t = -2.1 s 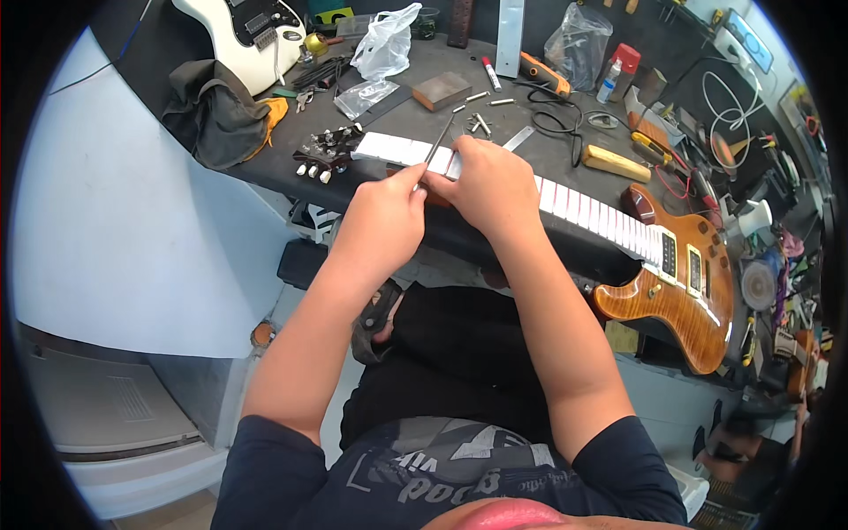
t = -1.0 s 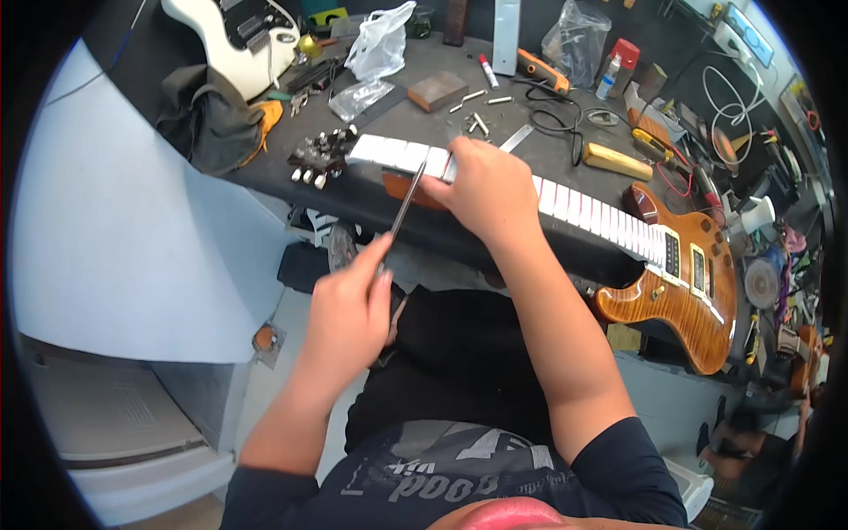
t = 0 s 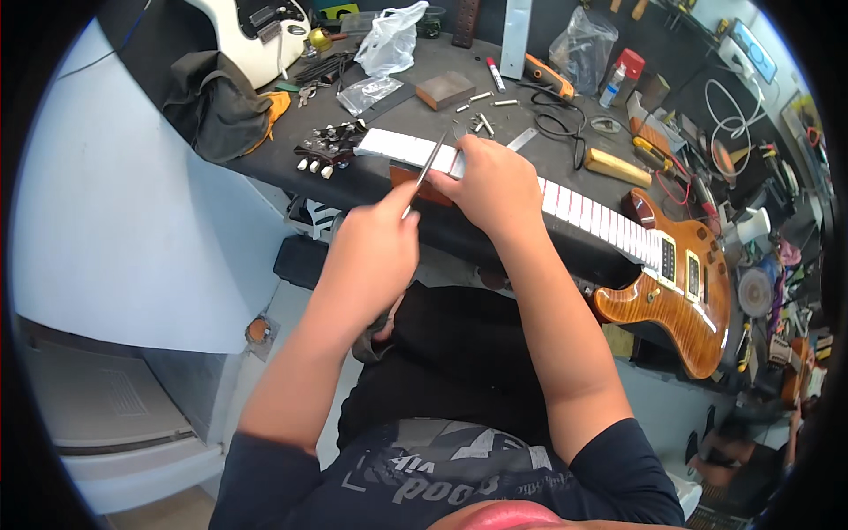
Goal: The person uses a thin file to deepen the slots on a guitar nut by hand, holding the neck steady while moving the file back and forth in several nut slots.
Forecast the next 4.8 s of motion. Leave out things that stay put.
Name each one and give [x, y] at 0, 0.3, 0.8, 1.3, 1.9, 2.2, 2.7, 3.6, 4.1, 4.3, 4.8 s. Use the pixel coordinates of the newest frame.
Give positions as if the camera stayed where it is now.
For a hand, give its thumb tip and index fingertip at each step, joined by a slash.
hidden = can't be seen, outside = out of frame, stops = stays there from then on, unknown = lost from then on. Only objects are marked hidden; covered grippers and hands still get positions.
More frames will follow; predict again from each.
thin metal file: [423, 176] [410, 205] [409, 208] [404, 216] [393, 288] [392, 285] [390, 282] [380, 139] [400, 111] [403, 108] [359, 122]
amber electric guitar with taped fretboard: [606, 224] [606, 225] [605, 224] [605, 223] [584, 212] [579, 210] [563, 200] [585, 214] [602, 215] stops
reddish wooden neck support block: [421, 187] [421, 187] [421, 187] [421, 187] [421, 187] [421, 187] [421, 187] [418, 187] [430, 167] [433, 162] [421, 159]
left hand: [411, 216]/[413, 189] [392, 253]/[400, 214] [386, 261]/[394, 221] [382, 273]/[388, 239] [368, 329]/[377, 300] [361, 328]/[372, 298] [349, 323]/[360, 292] [447, 207]/[396, 179] [449, 178]/[409, 152] [450, 176]/[410, 147] [414, 160]/[381, 159]
right hand: [435, 175]/[469, 160] [436, 173]/[470, 162] [436, 172]/[470, 161] [436, 172]/[471, 159] [439, 179]/[470, 156] [440, 180]/[470, 157] [439, 186]/[467, 154] [459, 221]/[470, 197] [516, 192]/[505, 173] [517, 187]/[507, 169] [519, 183]/[508, 169]

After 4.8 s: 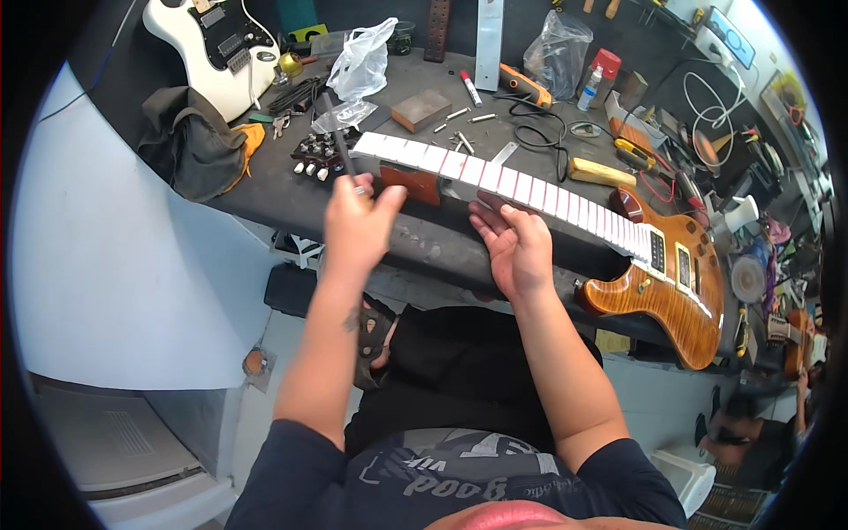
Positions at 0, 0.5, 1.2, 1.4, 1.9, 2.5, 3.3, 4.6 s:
thin metal file: [342, 148] [378, 212] [404, 200] [419, 163] [420, 159] [397, 216] [392, 217] [380, 237]
left hand: [400, 183]/[367, 184] [376, 266]/[369, 228] [395, 241]/[396, 207] [407, 195]/[408, 167] [411, 184]/[413, 163] [386, 266]/[384, 234] [370, 271]/[372, 237] [357, 293]/[364, 256]
right hand: [508, 199]/[496, 185] [447, 192]/[448, 174] [439, 184]/[430, 166] [439, 182]/[425, 162] [435, 186]/[425, 167] [439, 186]/[429, 167] [442, 194]/[432, 168] [434, 198]/[424, 167]

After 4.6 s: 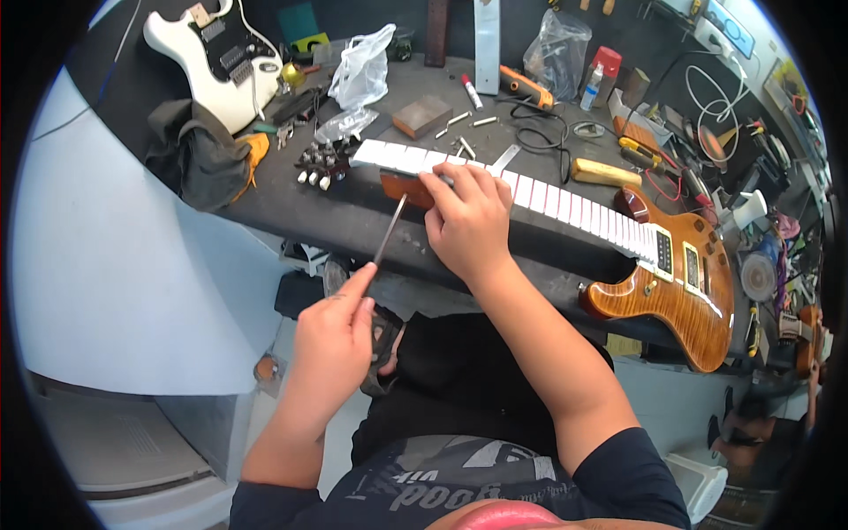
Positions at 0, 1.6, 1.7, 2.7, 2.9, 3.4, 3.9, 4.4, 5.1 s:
thin metal file: [384, 244] [420, 225] [422, 226] [419, 217] [432, 157] [438, 156] [436, 161] [435, 164] [428, 211]
left hand: [361, 300]/[368, 262] [401, 279]/[407, 243] [400, 280]/[406, 245] [405, 259]/[412, 226] [420, 187]/[422, 164] [421, 185]/[425, 166] [421, 193]/[424, 170] [419, 195]/[420, 175] [414, 244]/[420, 215]
right hand: [438, 204]/[428, 174] [472, 183]/[462, 175] [470, 182]/[458, 173] [459, 180]/[448, 171] [453, 177]/[443, 168] [455, 178]/[445, 169] [458, 178]/[451, 170] [457, 178]/[450, 170] [467, 182]/[461, 173]

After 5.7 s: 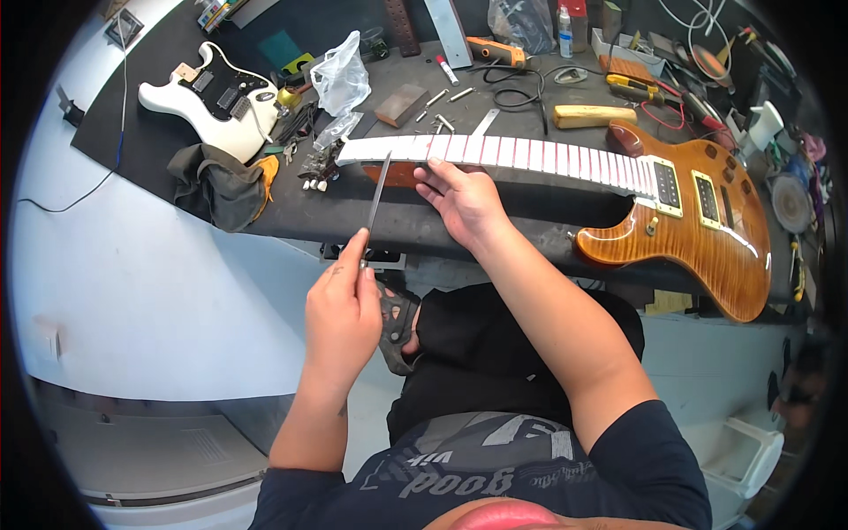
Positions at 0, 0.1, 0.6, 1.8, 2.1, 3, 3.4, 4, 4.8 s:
thin metal file: [375, 203] [383, 194] [410, 135] [414, 181] [411, 165] [382, 144] [397, 198] [408, 162] [405, 193]
left hand: [367, 266]/[368, 230] [368, 263]/[370, 224] [399, 176]/[400, 151] [402, 230]/[401, 195] [400, 212]/[400, 178] [378, 185]/[376, 157] [384, 248]/[386, 221] [399, 191]/[398, 167] [397, 238]/[399, 205]

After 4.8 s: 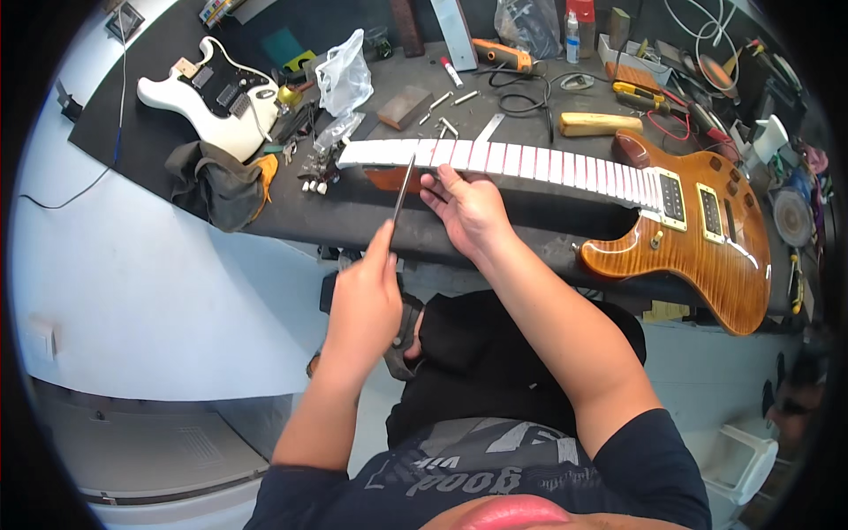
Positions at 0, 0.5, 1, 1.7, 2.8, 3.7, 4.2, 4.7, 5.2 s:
thin metal file: [400, 201] [404, 185] [408, 176] [405, 163] [402, 190] [397, 202] [384, 242] [385, 214] [404, 151]
amber electric guitar with taped fretboard: [587, 174] [588, 174] [589, 175] [587, 173] [589, 174] [585, 174] [584, 173] [569, 171] [562, 171]
left hand: [392, 247]/[394, 213] [392, 225]/[394, 196] [392, 207]/[398, 174] [395, 203]/[397, 174] [390, 233]/[392, 202] [390, 241]/[393, 212] [368, 293]/[370, 258] [370, 261]/[371, 226] [402, 179]/[397, 154]

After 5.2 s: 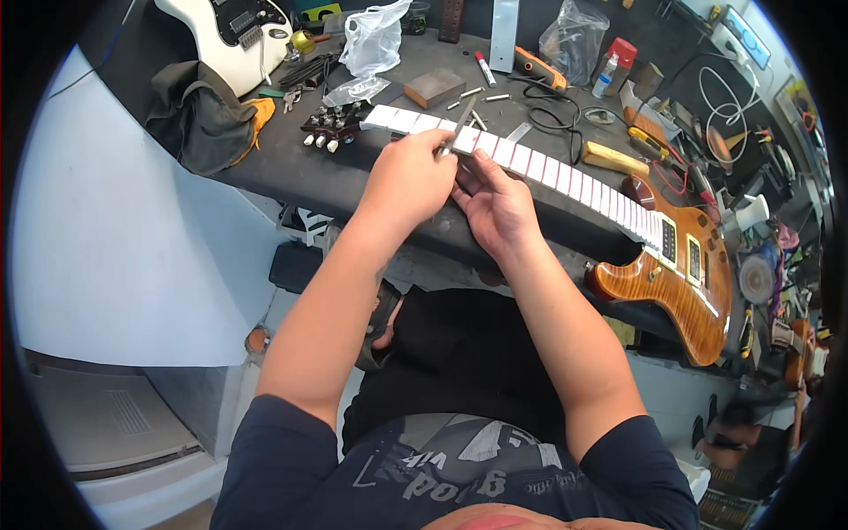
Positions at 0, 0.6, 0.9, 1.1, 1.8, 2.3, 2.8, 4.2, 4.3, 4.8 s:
thin metal file: [454, 134] [445, 181] [449, 139] [437, 192] [449, 141] [448, 143] [424, 202] [453, 144] [450, 173] [442, 184]
left hand: [446, 161]/[443, 134] [431, 218]/[432, 183] [447, 157]/[445, 133] [419, 235]/[426, 199] [445, 153]/[445, 128] [446, 157]/[446, 131] [405, 256]/[407, 219] [446, 176]/[449, 152] [432, 216]/[436, 186] [430, 217]/[434, 188]
right hand: [483, 149]/[474, 141] [490, 152]/[480, 146] [480, 148]/[470, 140] [489, 154]/[480, 147] [481, 148]/[471, 140] [480, 148]/[472, 140] [475, 169]/[467, 167] [470, 160]/[465, 147] [475, 162]/[470, 148] [475, 162]/[472, 148]

